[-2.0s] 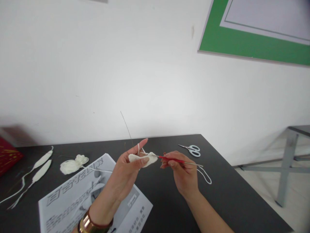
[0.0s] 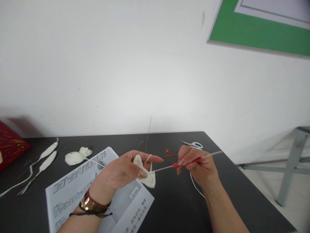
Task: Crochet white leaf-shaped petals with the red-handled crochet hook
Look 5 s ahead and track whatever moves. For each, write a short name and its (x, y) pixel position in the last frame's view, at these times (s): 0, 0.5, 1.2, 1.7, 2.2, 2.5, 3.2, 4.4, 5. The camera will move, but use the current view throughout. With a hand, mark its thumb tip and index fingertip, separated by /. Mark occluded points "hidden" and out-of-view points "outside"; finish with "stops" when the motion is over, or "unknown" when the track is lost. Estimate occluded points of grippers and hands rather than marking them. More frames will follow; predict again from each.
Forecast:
red-handled crochet hook: (186, 162) (174, 148) (175, 162) (178, 152) (182, 155) (184, 158) (172, 153) (170, 152) (173, 150)
white crocheted petal with wire: (145, 174) (148, 157) (149, 154) (147, 159) (144, 167) (144, 174) (149, 169) (154, 161) (154, 159)
left hand: (146, 175)/(159, 160) (154, 158)/(155, 141) (155, 153)/(155, 144) (150, 159)/(155, 143) (146, 169)/(156, 152) (144, 177)/(157, 159) (152, 172)/(158, 158) (151, 146)/(158, 142) (147, 150)/(154, 143)
right hand: (188, 163)/(185, 163) (175, 143)/(172, 146) (168, 159)/(165, 154) (178, 151)/(175, 151) (184, 154)/(181, 156) (186, 157)/(183, 159) (175, 146)/(172, 152) (161, 154)/(165, 150) (164, 150)/(169, 147)

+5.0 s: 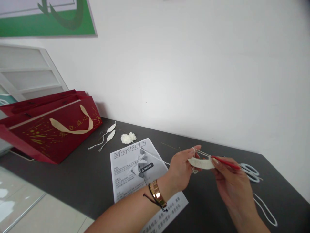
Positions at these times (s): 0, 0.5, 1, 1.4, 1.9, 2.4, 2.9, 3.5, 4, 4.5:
red-handled crochet hook: (226, 162) (225, 164) (224, 162) (224, 164) (225, 165) (233, 163) (233, 164) (234, 162) (222, 167) (220, 166)
white crocheted petal with wire: (201, 164) (200, 164) (201, 165) (201, 163) (203, 163) (209, 166) (207, 162) (211, 166) (202, 178) (200, 172)
left hand: (197, 153)/(203, 148) (194, 146)/(202, 147) (196, 147)/(201, 147) (204, 155)/(201, 146) (210, 162)/(207, 156) (198, 152)/(201, 157) (200, 151)/(199, 159) (201, 171)/(202, 173) (191, 147)/(194, 153) (204, 169)/(204, 147)
right hand: (214, 160)/(219, 158) (213, 161)/(218, 159) (213, 160)/(218, 159) (212, 160)/(217, 159) (212, 161)/(218, 160) (220, 160)/(225, 160) (218, 159)/(225, 158) (222, 159)/(225, 161) (212, 167)/(217, 166) (209, 165)/(212, 163)

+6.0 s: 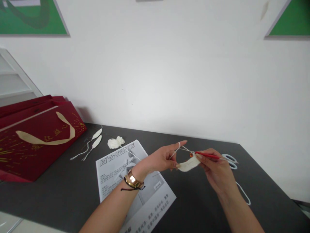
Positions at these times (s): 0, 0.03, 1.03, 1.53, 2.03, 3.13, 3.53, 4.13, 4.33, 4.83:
red-handled crochet hook: (207, 155) (207, 155) (201, 157) (203, 161) (203, 163) (207, 162) (208, 161) (208, 160) (208, 161) (211, 161)
white crocheted petal with wire: (189, 164) (189, 164) (183, 167) (184, 170) (183, 171) (185, 169) (186, 169) (187, 168) (187, 168) (188, 165)
left hand: (179, 169)/(185, 141) (179, 169)/(185, 141) (187, 164)/(185, 140) (187, 168)/(186, 140) (187, 170)/(188, 141) (182, 161)/(186, 140) (180, 161)/(185, 138) (173, 155)/(185, 144) (174, 154)/(183, 150) (170, 150)/(174, 152)
right hand: (198, 154)/(201, 154) (198, 154)/(201, 154) (195, 155)/(194, 157) (196, 157)/(194, 157) (191, 163)/(193, 161) (195, 161)/(199, 158) (197, 160)/(201, 158) (198, 159)/(201, 157) (197, 159)/(201, 158) (199, 158)/(202, 156)

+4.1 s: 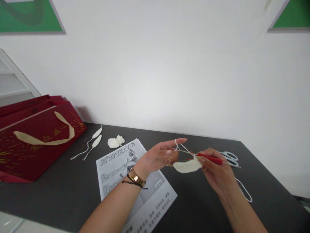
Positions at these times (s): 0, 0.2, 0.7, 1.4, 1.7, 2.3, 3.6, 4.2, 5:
red-handled crochet hook: (210, 159) (209, 159) (213, 159) (215, 156) (220, 153) (210, 155) (205, 160) (207, 160) (205, 163)
white crocheted petal with wire: (188, 166) (188, 167) (189, 164) (196, 166) (204, 159) (189, 158) (184, 156) stops
left hand: (173, 153)/(186, 142) (175, 152)/(183, 148) (171, 149)/(175, 151) (174, 151)/(170, 157) (184, 161)/(178, 172) (186, 171)/(185, 135) (181, 151)/(176, 138) (174, 141)/(175, 137) (184, 149)/(179, 136)
right hand: (199, 158)/(203, 155) (198, 157)/(202, 156) (200, 156)/(204, 154) (205, 155)/(208, 153) (212, 150)/(213, 150) (201, 152)/(202, 150) (193, 154)/(197, 151) (194, 155)/(197, 152) (194, 157)/(196, 155)

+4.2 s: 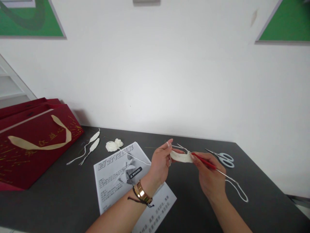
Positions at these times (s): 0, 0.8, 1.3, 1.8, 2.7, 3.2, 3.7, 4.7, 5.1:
red-handled crochet hook: (204, 161) (203, 164) (205, 160) (203, 159) (203, 160) (202, 162) (204, 161) (203, 158) (210, 155)
left hand: (172, 144)/(173, 139) (182, 151)/(177, 139) (187, 156)/(178, 136) (186, 155)/(175, 134) (187, 155)/(173, 133) (185, 154)/(172, 133) (188, 160)/(174, 132) (187, 157)/(172, 134) (187, 157)/(172, 132)
right hand: (192, 157)/(195, 154) (191, 158)/(193, 157) (199, 154)/(195, 156) (196, 157)/(193, 154) (199, 156)/(192, 155) (196, 160)/(192, 155) (194, 159)/(195, 154) (196, 154)/(194, 152) (206, 151)/(202, 151)

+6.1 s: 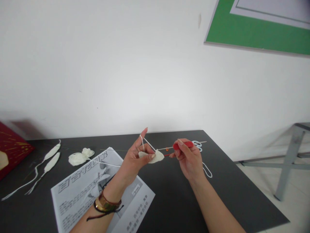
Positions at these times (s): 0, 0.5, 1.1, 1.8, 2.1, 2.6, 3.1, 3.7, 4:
red-handled crochet hook: (183, 145) (183, 145) (184, 145) (178, 144) (176, 150) (172, 154) (174, 153) (176, 151) (177, 151)
white crocheted petal with wire: (152, 157) (152, 157) (152, 157) (155, 164) (157, 166) (164, 174) (165, 177) (166, 183) (167, 184)
left hand: (155, 154)/(145, 130) (155, 154)/(146, 130) (155, 155)/(145, 130) (159, 162)/(153, 134) (161, 164)/(155, 137) (167, 173)/(161, 141) (168, 176)/(163, 142) (170, 181)/(165, 143) (170, 184)/(166, 145)
right hand: (179, 141)/(176, 143) (179, 141)/(176, 143) (179, 140)/(177, 144) (180, 138)/(176, 143) (166, 149)/(165, 148) (162, 157)/(165, 154) (162, 153)/(166, 152) (164, 149)/(168, 149) (164, 149)/(169, 150)

